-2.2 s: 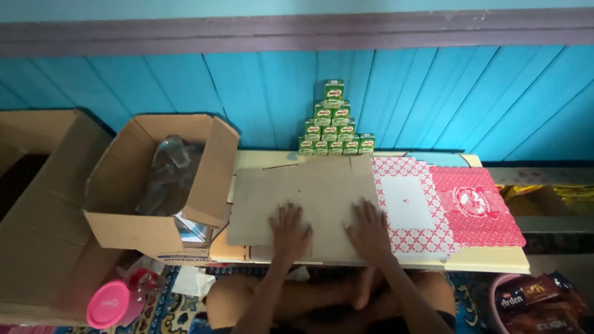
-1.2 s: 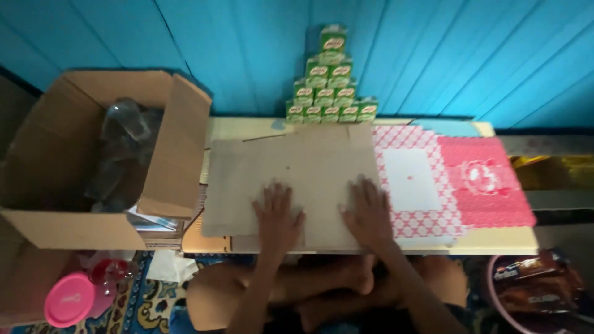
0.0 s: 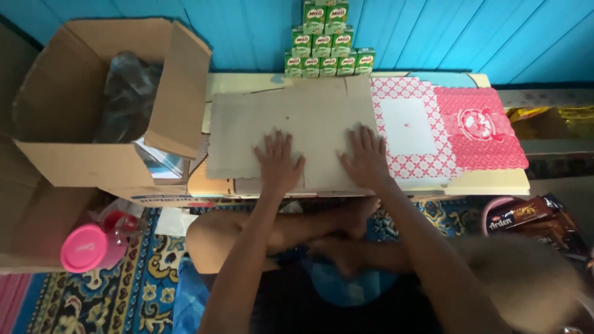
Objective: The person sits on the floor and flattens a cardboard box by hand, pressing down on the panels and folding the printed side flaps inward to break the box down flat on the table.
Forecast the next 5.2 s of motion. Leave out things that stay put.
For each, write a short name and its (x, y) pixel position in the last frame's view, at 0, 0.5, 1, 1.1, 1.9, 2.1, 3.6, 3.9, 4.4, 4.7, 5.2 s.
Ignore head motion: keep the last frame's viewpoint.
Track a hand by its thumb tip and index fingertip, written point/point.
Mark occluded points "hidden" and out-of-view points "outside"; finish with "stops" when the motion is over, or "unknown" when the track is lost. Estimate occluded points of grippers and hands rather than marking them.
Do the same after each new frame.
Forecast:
left hand: (302, 159)/(289, 135) (302, 156)/(288, 134) (306, 161)/(296, 136) (323, 166)/(316, 138) (337, 165)/(326, 136) (337, 167)/(334, 142) (350, 156)/(346, 133) stops
right hand: (342, 154)/(350, 132) (356, 152)/(359, 135) (361, 163)/(357, 132) (361, 164)/(354, 131) (355, 152)/(349, 121) (370, 156)/(362, 134) (374, 180)/(363, 164) (371, 176)/(365, 167) (367, 178)/(357, 161) (366, 171)/(357, 159) (367, 177)/(361, 159)

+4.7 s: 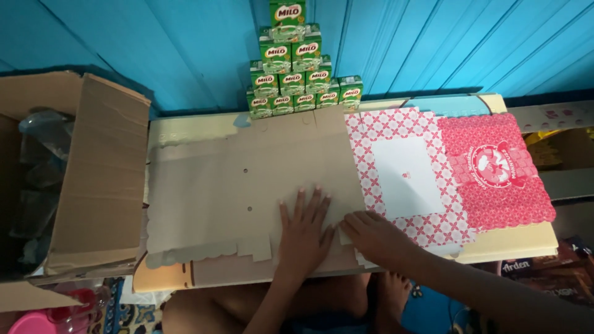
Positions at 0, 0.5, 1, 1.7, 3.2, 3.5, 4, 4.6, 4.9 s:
right hand: (355, 239)/(343, 225) (356, 244)/(348, 223) (363, 239)/(351, 223) (367, 235)/(355, 217) (354, 239)/(345, 225) (355, 239)/(342, 222) (361, 240)/(344, 223) (359, 243)/(346, 222) (359, 246)/(344, 222)

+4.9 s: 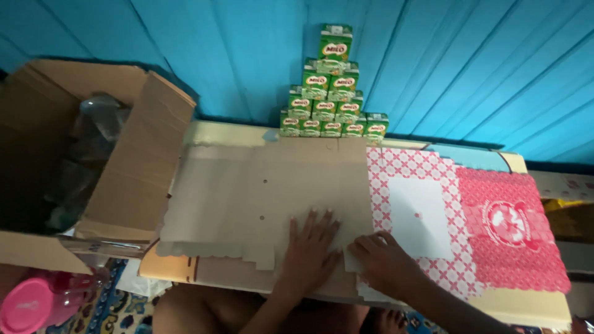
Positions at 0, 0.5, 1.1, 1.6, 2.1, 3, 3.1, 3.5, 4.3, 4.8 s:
right hand: (361, 276)/(349, 249) (364, 269)/(351, 249) (367, 264)/(354, 252) (370, 264)/(357, 251) (379, 263)/(368, 251) (367, 273)/(356, 256) (363, 278)/(354, 255) (366, 275)/(355, 254) (364, 274)/(353, 252) (362, 275)/(353, 250)

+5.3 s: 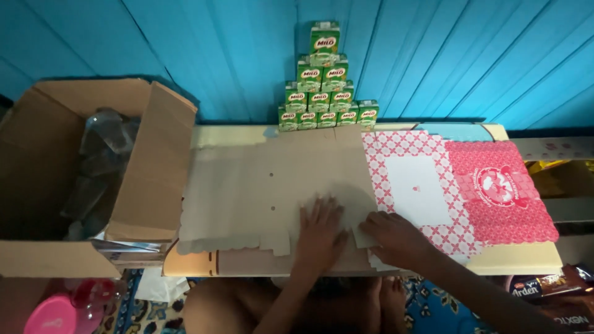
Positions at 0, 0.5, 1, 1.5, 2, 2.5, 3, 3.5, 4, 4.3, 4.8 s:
left hand: (345, 235)/(340, 208) (345, 233)/(340, 207) (346, 233)/(339, 205) (346, 233)/(339, 205) (346, 233)/(340, 207) (346, 238)/(350, 218) (348, 233)/(350, 226) stops
right hand: (374, 251)/(364, 230) (375, 242)/(362, 233) (371, 242)/(360, 232) (372, 240)/(357, 230) (372, 239)/(358, 229) (380, 238)/(364, 228) (386, 246)/(371, 229) (383, 239)/(372, 227) (384, 242)/(373, 228) stops

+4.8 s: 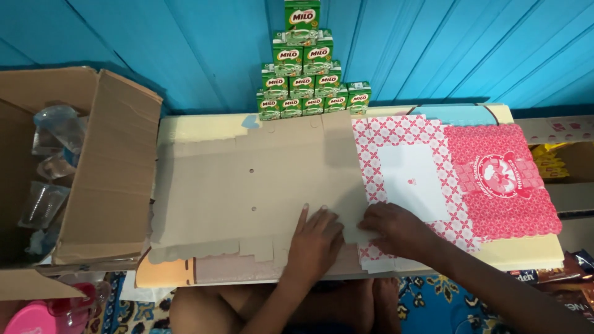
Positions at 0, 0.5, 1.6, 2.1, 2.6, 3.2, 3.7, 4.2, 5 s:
left hand: (339, 236)/(339, 228) (336, 236)/(339, 229) (341, 240)/(325, 197) stops
right hand: (380, 244)/(363, 227) (380, 244)/(360, 228) (368, 255)/(360, 236) (367, 243)/(355, 233) (359, 239)/(346, 229) (365, 233)/(356, 227) (364, 229)/(357, 225) (364, 231)/(356, 228) (349, 223)/(341, 216)

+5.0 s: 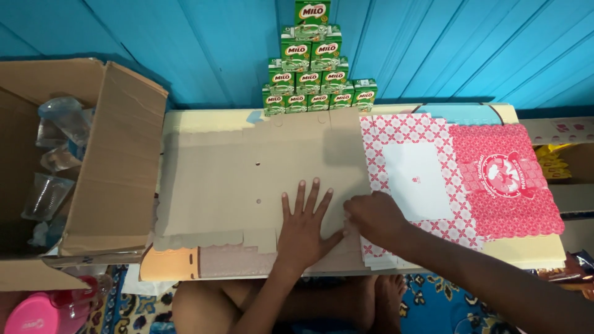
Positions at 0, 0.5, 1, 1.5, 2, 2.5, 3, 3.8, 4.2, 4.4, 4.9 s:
flat brown cardboard box blank with pink printed underside: (265, 183) (264, 183) (265, 182) (265, 182) (265, 182) (265, 181) (265, 182) (265, 182) (265, 181) (266, 180) (282, 189)
left hand: (346, 233)/(331, 190) (346, 232)/(330, 192) (345, 233)/(328, 190) (346, 232)/(328, 190) (347, 231)/(329, 188) (346, 231)/(328, 189) (345, 231)/(329, 189) (342, 231)/(329, 190) (339, 231)/(329, 190) (338, 232)/(329, 191) (348, 242)/(349, 222)
right hand: (354, 217)/(346, 210) (347, 217)/(350, 209) (362, 224)/(359, 202) (369, 225)/(368, 204) (373, 223)/(370, 206) (365, 215)/(362, 208) (359, 222)/(356, 210) (353, 207)/(350, 201) (354, 206)/(350, 201) (359, 217)/(355, 212) (390, 230)/(382, 217)

